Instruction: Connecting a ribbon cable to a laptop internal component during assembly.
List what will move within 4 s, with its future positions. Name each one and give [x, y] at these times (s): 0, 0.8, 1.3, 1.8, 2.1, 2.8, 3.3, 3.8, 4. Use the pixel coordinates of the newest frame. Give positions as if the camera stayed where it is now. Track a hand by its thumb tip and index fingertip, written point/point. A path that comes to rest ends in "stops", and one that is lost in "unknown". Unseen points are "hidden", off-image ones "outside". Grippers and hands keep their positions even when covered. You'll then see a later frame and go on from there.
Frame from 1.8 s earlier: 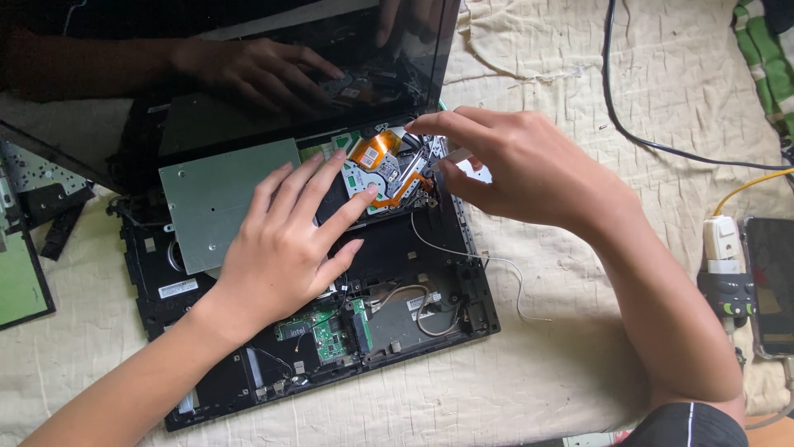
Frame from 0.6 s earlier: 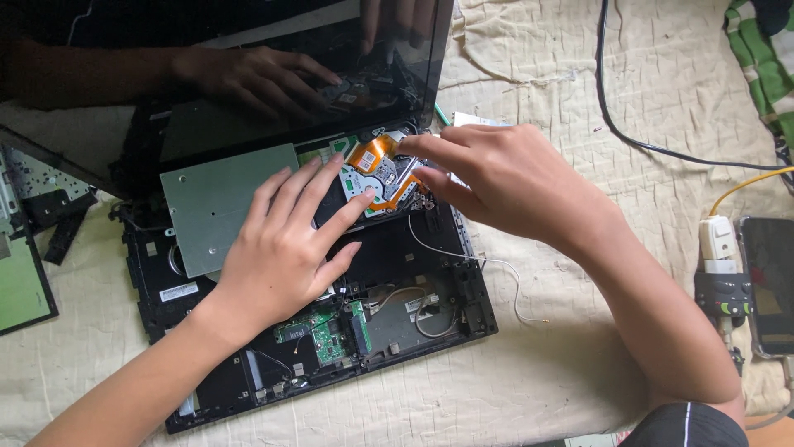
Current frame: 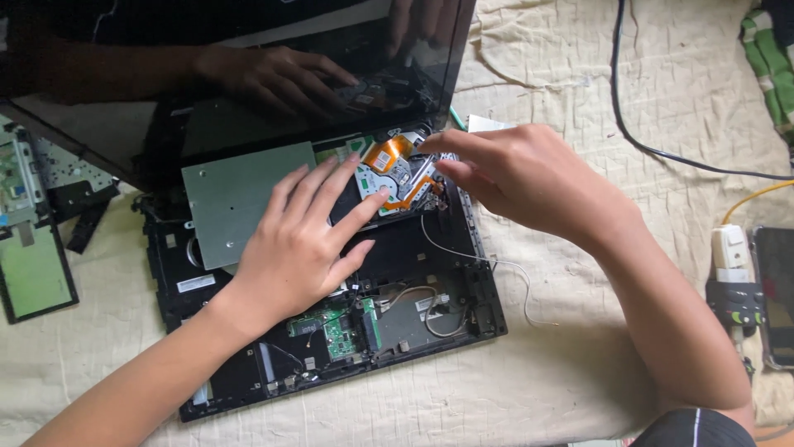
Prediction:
small silver screwdriver: [440, 158] [430, 167] [427, 168] [425, 159] [444, 159] [428, 157] [439, 151] [440, 147] [439, 141]
right hand: [438, 177]/[426, 159] [440, 180]/[434, 161] [437, 177]/[431, 162] [438, 168]/[429, 148] [454, 176]/[425, 146] [442, 168]/[431, 159] [446, 169]/[426, 145] [445, 169]/[430, 141] [445, 154]/[433, 131]

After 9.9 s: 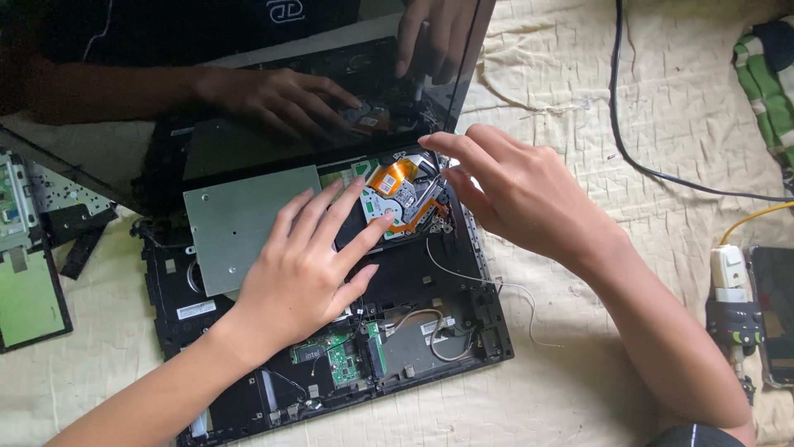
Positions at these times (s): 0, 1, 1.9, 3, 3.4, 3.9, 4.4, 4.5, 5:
small silver screwdriver: [449, 163] [449, 165] [447, 165] [455, 157] [419, 205] stops
right hand: [451, 172]/[432, 142] [457, 171]/[432, 124] [452, 166]/[431, 144] [451, 161]/[438, 137] [426, 209]/[417, 199] [427, 207]/[417, 198] [433, 214]/[401, 183] [437, 216]/[396, 179] [433, 215]/[413, 191]

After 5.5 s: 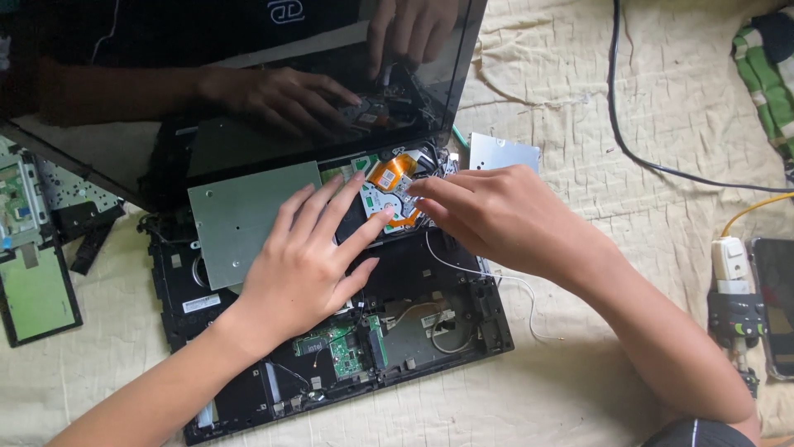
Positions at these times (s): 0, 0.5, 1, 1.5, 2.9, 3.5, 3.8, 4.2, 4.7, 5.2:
small silver screwdriver: [416, 200] [419, 200] [428, 201] [437, 201] [422, 201] [414, 200] [422, 201] [422, 202] [426, 194] [415, 202]
right hand: [423, 210]/[418, 193] [426, 212]/[403, 186] [429, 209]/[400, 183] [434, 212]/[395, 160] [436, 211]/[404, 187] [421, 215]/[412, 197] [435, 208]/[403, 192] [439, 209]/[404, 186] [424, 211]/[415, 178] [423, 218]/[408, 197]

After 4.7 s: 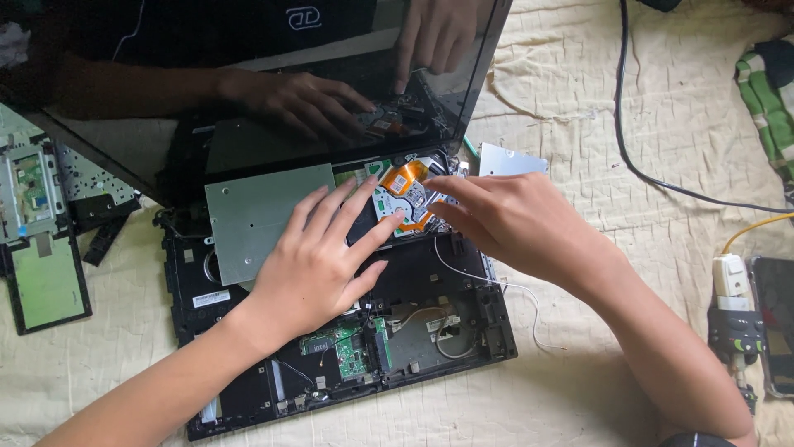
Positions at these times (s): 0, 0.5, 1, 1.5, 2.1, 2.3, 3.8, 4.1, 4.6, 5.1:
right hand: [437, 215]/[429, 183] [435, 222]/[421, 201] [454, 220]/[411, 196] [452, 216]/[413, 188] [436, 219]/[424, 199] [451, 214]/[413, 194] [433, 219]/[423, 195] [446, 218]/[405, 178] [444, 215]/[408, 156] [429, 216]/[424, 188]

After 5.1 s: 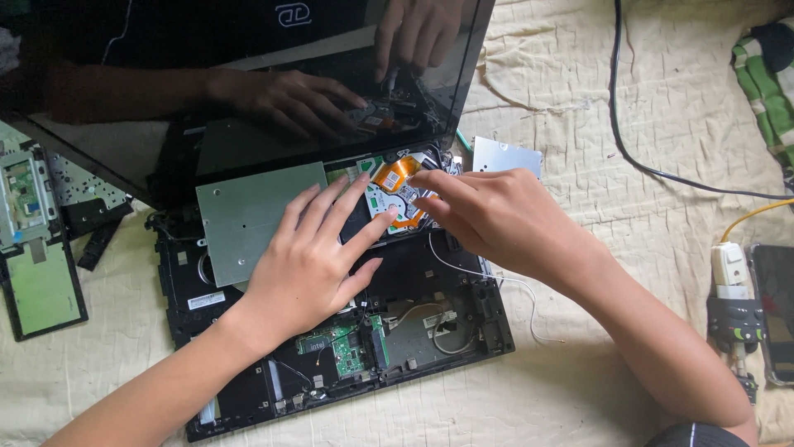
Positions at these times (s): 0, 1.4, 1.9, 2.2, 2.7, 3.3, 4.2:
small silver screwdriver: [423, 196] [438, 207] [418, 199] [428, 201] [417, 201] [430, 212] [413, 206]
right hand: [421, 212]/[416, 183] [434, 211]/[401, 157] [416, 215]/[414, 195] [433, 207]/[402, 159] [413, 215]/[409, 184] [432, 220]/[396, 163] [410, 222]/[404, 189]

